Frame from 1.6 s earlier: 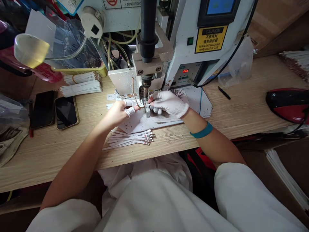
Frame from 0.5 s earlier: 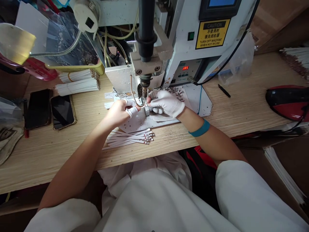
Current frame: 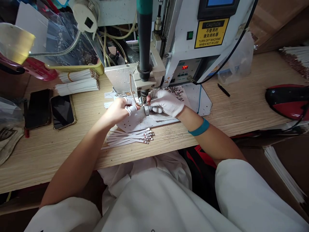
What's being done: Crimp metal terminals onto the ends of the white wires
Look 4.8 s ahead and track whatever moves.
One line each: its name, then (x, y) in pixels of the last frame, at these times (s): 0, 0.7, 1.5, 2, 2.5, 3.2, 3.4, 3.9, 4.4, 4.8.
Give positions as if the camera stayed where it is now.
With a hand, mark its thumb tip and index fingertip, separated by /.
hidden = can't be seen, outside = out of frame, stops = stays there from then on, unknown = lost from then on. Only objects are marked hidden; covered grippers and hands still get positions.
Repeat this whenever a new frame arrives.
small bunch of white wires: hidden hidden (128, 108) (104, 101) (111, 126) (98, 136) (99, 132) (100, 139) (102, 131) (103, 131)
white flat wire: hidden hidden hidden (122, 113) (122, 108) (116, 112) (99, 116) (110, 117) (111, 119) (111, 116)
left hand: (140, 108)/(137, 109) (129, 114)/(132, 114) (131, 107)/(133, 107) (106, 101)/(106, 100) (85, 112)/(89, 113) (70, 127)/(74, 126) (80, 126)/(85, 125) (89, 128)/(93, 123) (87, 123)/(92, 127) (94, 129)/(99, 130)
right hand: (148, 104)/(150, 100) (164, 102)/(161, 102) (157, 100)/(152, 100) (150, 127)/(143, 129) (130, 122)/(127, 122) (133, 123)/(129, 120) (122, 133)/(118, 125) (127, 132)/(126, 133) (124, 134)/(123, 134) (124, 134)/(126, 136)

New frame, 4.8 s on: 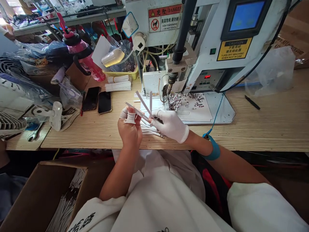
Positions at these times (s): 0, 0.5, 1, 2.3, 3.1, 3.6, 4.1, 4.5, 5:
white flat wire: (144, 104) (147, 105) (177, 119) hidden hidden hidden hidden hidden hidden
left hand: (136, 106)/(136, 110) (136, 112)/(138, 106) (152, 109)/(152, 107) (160, 103)/(156, 106) (164, 106)/(161, 108) (165, 105)/(162, 107) (165, 104)/(162, 106) (151, 113)/(153, 111) (155, 107)/(156, 108)
right hand: (150, 119)/(150, 122) (151, 123)/(150, 126) (184, 114)/(179, 114) (174, 99)/(174, 97) (169, 102)/(170, 99) (168, 101)/(172, 99) (170, 101)/(172, 98) (182, 100)/(178, 101) (176, 105)/(174, 108)

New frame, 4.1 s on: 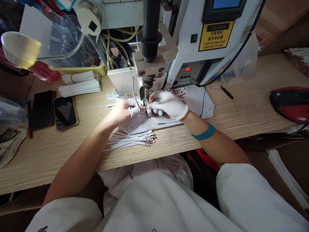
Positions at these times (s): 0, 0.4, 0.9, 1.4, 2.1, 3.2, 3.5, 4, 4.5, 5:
white flat wire: hidden hidden hidden (131, 112) (142, 111) (143, 109) (142, 109) (142, 108) (145, 129) hidden
left hand: (144, 110)/(141, 111) (130, 121)/(132, 118) (134, 112)/(135, 112) (124, 114)/(127, 116) (143, 111)/(141, 114) (145, 111)/(141, 112) (143, 111)/(140, 113) (142, 111)/(140, 111) (141, 128)/(142, 125) (136, 113)/(136, 115)
right hand: (150, 104)/(152, 101) (163, 100)/(159, 101) (158, 107)/(156, 109) (159, 106)/(157, 108) (158, 105)/(154, 106) (150, 107)/(152, 103) (150, 107)/(152, 103) (150, 106)/(153, 102) (166, 101)/(162, 101) (159, 106)/(158, 108)

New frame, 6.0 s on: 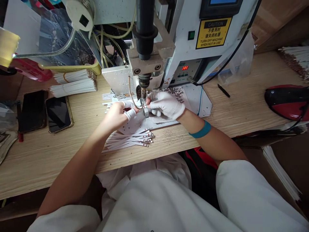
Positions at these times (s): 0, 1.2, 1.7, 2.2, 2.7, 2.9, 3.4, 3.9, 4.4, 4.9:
white flat wire: hidden hidden hidden (135, 111) (139, 108) (139, 108) (140, 108) (139, 108) (141, 131) hidden
left hand: (141, 111)/(138, 111) (138, 111)/(135, 113) (130, 111)/(132, 108) (130, 113)/(132, 115) (138, 109)/(135, 111) (140, 110)/(137, 110) (139, 111)/(137, 112) (140, 111)/(138, 110) (135, 128)/(135, 130) (133, 109)/(135, 110)
right hand: (148, 106)/(149, 102) (149, 104)/(151, 99) (162, 105)/(160, 105) (162, 104)/(162, 105) (148, 105)/(148, 102) (147, 105)/(148, 102) (147, 106)/(148, 102) (146, 107)/(148, 101) (165, 97)/(161, 98) (160, 99)/(158, 100)

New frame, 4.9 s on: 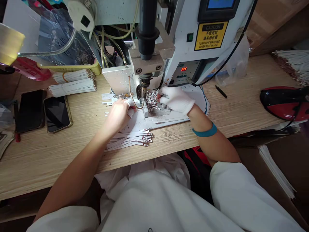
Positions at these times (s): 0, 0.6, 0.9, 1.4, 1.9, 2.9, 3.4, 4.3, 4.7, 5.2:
white flat wire: hidden hidden hidden hidden hidden (138, 110) (140, 109) (140, 108) (140, 108) (139, 126)
left hand: (132, 109)/(135, 110) (138, 109)/(135, 111) (139, 110)/(137, 112) (140, 111)/(136, 113) (140, 111)/(137, 113) (136, 112)/(133, 115) (139, 110)/(134, 114) (138, 111)/(138, 112) (139, 111)/(139, 112) (136, 124)/(137, 122)
right hand: (159, 99)/(158, 100) (146, 106)/(148, 102) (146, 106)/(148, 102) (146, 106)/(148, 102) (148, 105)/(149, 100) (151, 106)/(153, 102) (148, 107)/(148, 105) (146, 107)/(149, 102) (146, 107)/(150, 102) (162, 98)/(160, 97)

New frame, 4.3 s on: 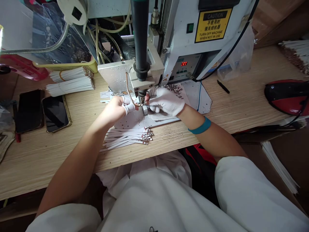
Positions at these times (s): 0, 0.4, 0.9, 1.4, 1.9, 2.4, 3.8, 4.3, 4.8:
white flat wire: (138, 106) (138, 105) (138, 124) hidden hidden hidden hidden hidden hidden
white flat wire: hidden hidden hidden (135, 106) (137, 106) (138, 105) (135, 121) hidden hidden
white flat wire: hidden hidden hidden hidden hidden hidden hidden (131, 105) (138, 106)
left hand: (136, 109)/(137, 110) (138, 109)/(138, 110) (135, 123)/(135, 120) (131, 107)/(133, 109) (135, 107)/(132, 109) (137, 108)/(135, 110) (132, 122)/(132, 122) (130, 105)/(131, 106) (136, 107)/(134, 109)
right hand: (144, 104)/(148, 100) (145, 104)/(148, 99) (161, 95)/(159, 93) (158, 103)/(156, 103) (151, 101)/(151, 97) (145, 102)/(147, 98) (157, 92)/(153, 92) (152, 103)/(152, 105) (146, 103)/(147, 100)

